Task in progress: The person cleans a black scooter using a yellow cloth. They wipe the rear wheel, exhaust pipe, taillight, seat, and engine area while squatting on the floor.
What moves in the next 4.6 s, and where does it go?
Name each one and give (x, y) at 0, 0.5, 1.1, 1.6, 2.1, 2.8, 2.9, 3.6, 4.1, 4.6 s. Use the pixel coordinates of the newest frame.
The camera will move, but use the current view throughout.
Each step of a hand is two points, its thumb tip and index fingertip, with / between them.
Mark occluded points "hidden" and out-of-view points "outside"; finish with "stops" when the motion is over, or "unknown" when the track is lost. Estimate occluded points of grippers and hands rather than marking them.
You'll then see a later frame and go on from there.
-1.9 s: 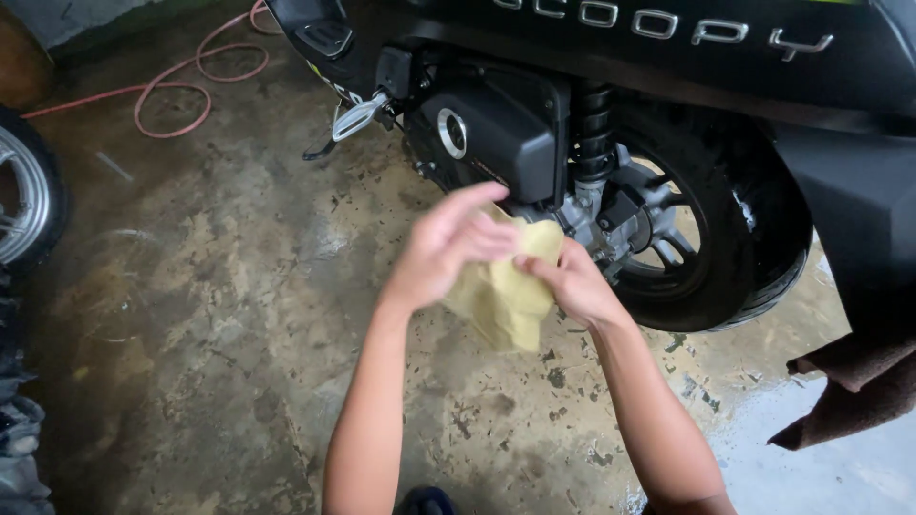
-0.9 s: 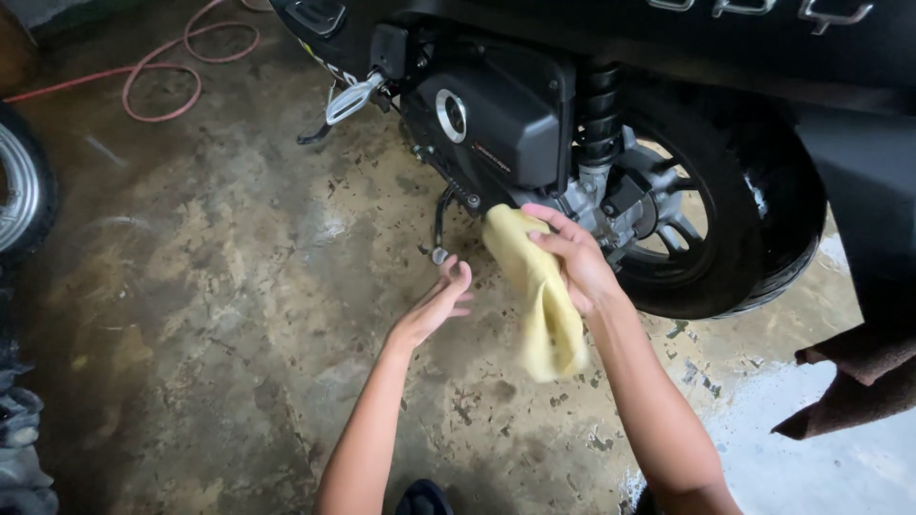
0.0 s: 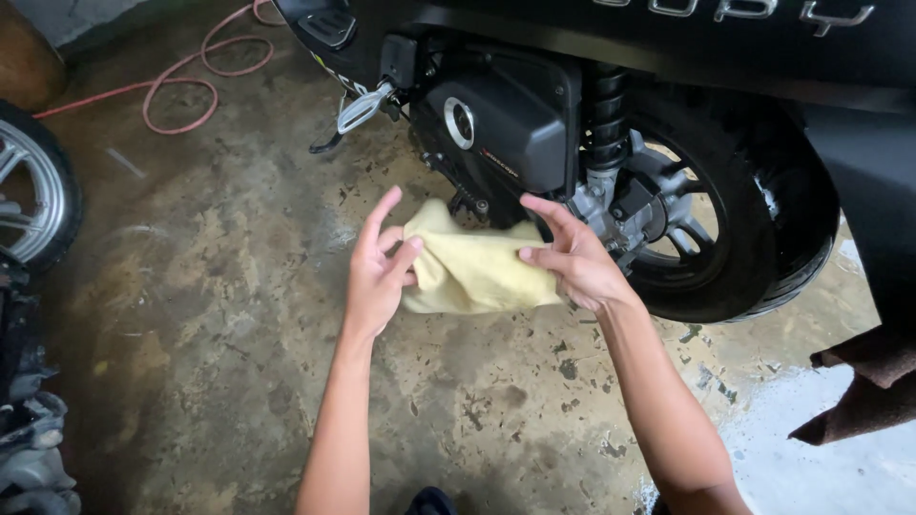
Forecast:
yellow cloth: (475, 266) (451, 291) (497, 249) (508, 225) (495, 194) (464, 227) (443, 217) (444, 127) (449, 111) (466, 137)
left hand: (418, 241)/(395, 192) (441, 274)/(390, 194) (467, 230)/(461, 226) (483, 190)/(479, 179) (480, 181)/(467, 163) (454, 209)/(460, 212) (413, 192)/(420, 193) (432, 96)/(428, 86) (435, 73)/(429, 64) (472, 122)/(464, 110)
right hand: (520, 256)/(523, 202) (479, 301)/(485, 236) (522, 241)/(528, 231) (494, 186)/(496, 189) (499, 193)/(496, 194) (492, 251)/(502, 249) (492, 239)/(497, 238) (514, 219)/(507, 225) (510, 206)/(506, 214) (505, 202)/(505, 207)

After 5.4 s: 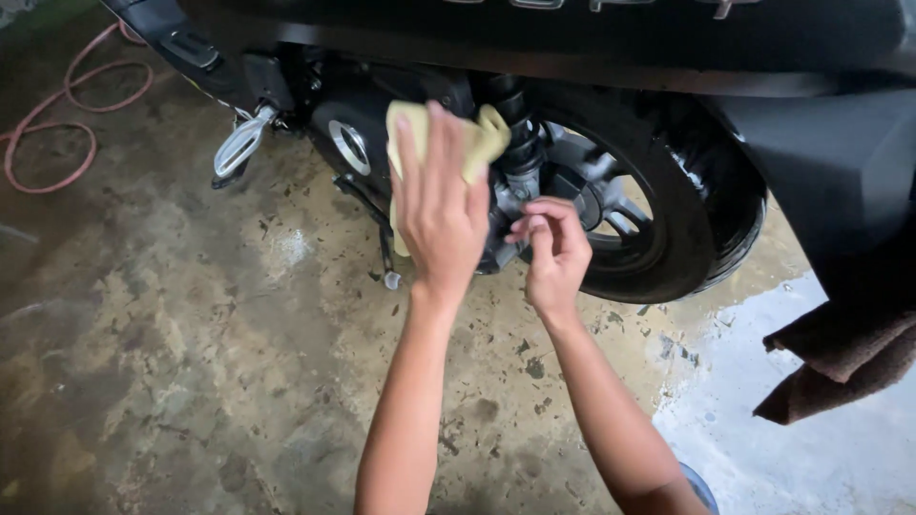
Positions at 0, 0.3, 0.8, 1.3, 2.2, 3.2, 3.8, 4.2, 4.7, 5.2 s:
yellow cloth: (441, 154) (487, 236) (596, 168) (557, 203) (589, 201) (544, 230) (518, 198) (512, 195) (523, 217) (537, 259)
left hand: (480, 165)/(456, 124) (542, 240)/(540, 199) (502, 227)/(501, 223) (490, 244)/(494, 247) (514, 255)/(520, 259) (519, 261)/(525, 247) (524, 239)/(512, 204) (517, 235)/(508, 203) (535, 227)/(514, 195) (490, 243)/(505, 234)
right hand: (535, 218)/(527, 208) (547, 251)/(547, 223) (562, 194)/(565, 172) (531, 216)/(524, 192) (573, 222)/(574, 205) (547, 227)/(546, 211) (512, 228)/(509, 188) (507, 230)/(502, 184) (511, 241)/(515, 193) (520, 258)/(518, 218)

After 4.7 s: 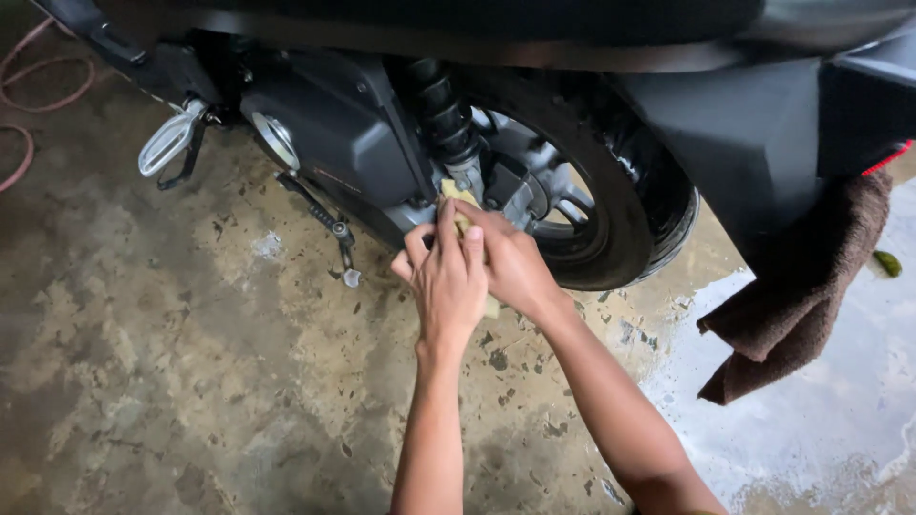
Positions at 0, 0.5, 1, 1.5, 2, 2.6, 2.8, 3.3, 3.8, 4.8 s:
yellow cloth: (464, 223) (484, 263) (442, 233) (396, 224) (414, 257) (473, 286) (487, 261) (499, 257) (485, 275) (455, 220)
left hand: (476, 232)/(454, 201) (432, 253)/(446, 242) (426, 233)/(424, 203) (372, 232)/(365, 201) (394, 216)/(403, 212) (453, 283)/(461, 275) (417, 287)/(442, 283) (422, 295)/(435, 287) (442, 291)/(446, 281) (461, 259)/(441, 225)
right hand: (454, 248)/(454, 199) (466, 264)/(462, 223) (438, 265)/(433, 220) (390, 249)/(380, 210) (411, 264)/(402, 214) (485, 290)/(481, 257) (489, 270)/(507, 233) (489, 279)/(503, 241) (493, 285)/(505, 244) (463, 254)/(452, 204)

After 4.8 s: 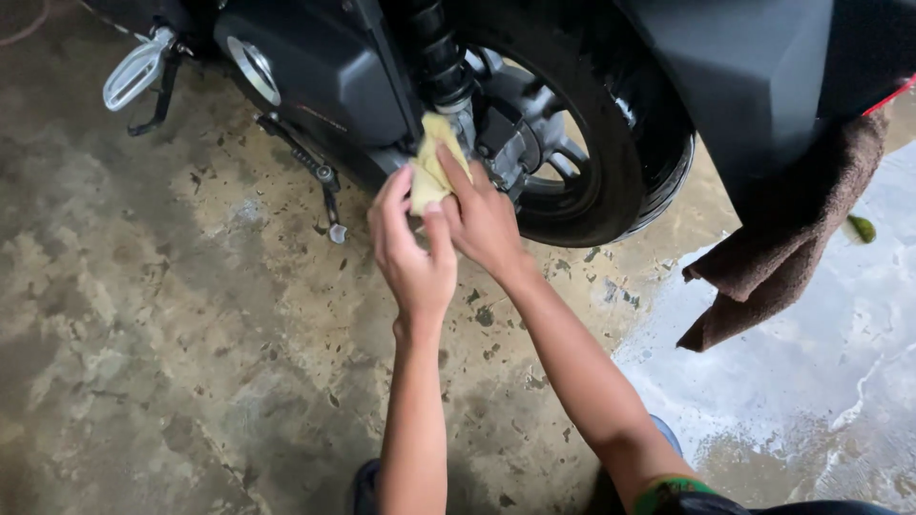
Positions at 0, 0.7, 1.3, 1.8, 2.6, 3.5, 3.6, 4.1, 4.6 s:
yellow cloth: (435, 166) (461, 212) (427, 183) (374, 206) (376, 196) (403, 217) (405, 218) (407, 235) (400, 232)
left hand: (439, 201)/(418, 166) (504, 242)/(481, 222) (417, 246)/(423, 225) (335, 241)/(343, 216) (354, 71)/(326, 78) (366, 99)/(364, 86) (359, 115)/(360, 92) (344, 164)/(369, 151) (339, 173)/(366, 157)
right hand: (444, 202)/(433, 149) (467, 257)/(464, 241) (438, 186)/(453, 132) (392, 223)/(373, 155) (326, 204)/(382, 133) (393, 164)/(379, 115) (390, 151)/(366, 108) (385, 180)/(365, 146) (371, 167)/(353, 129)

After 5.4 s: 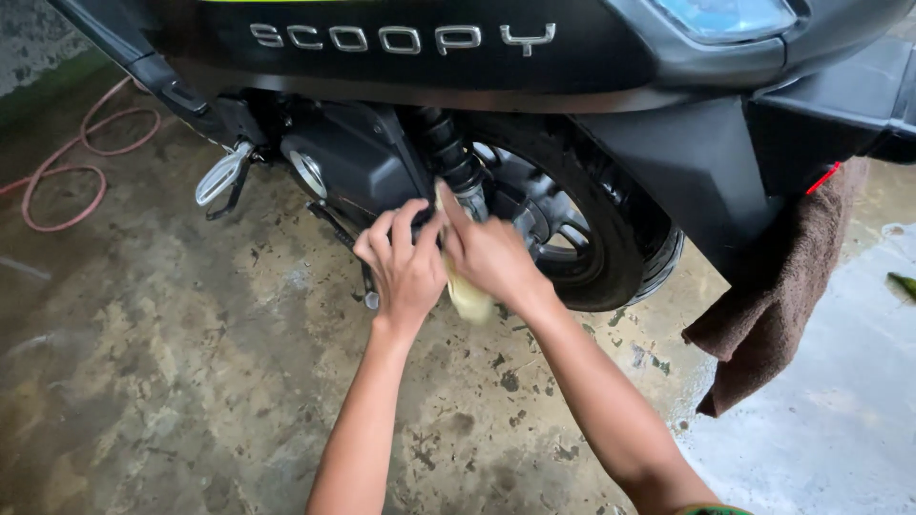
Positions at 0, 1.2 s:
yellow cloth: (461, 272) (496, 177)
left hand: (426, 225)/(446, 208) (487, 223)/(482, 192)
right hand: (444, 232)/(433, 187) (503, 218)/(499, 172)

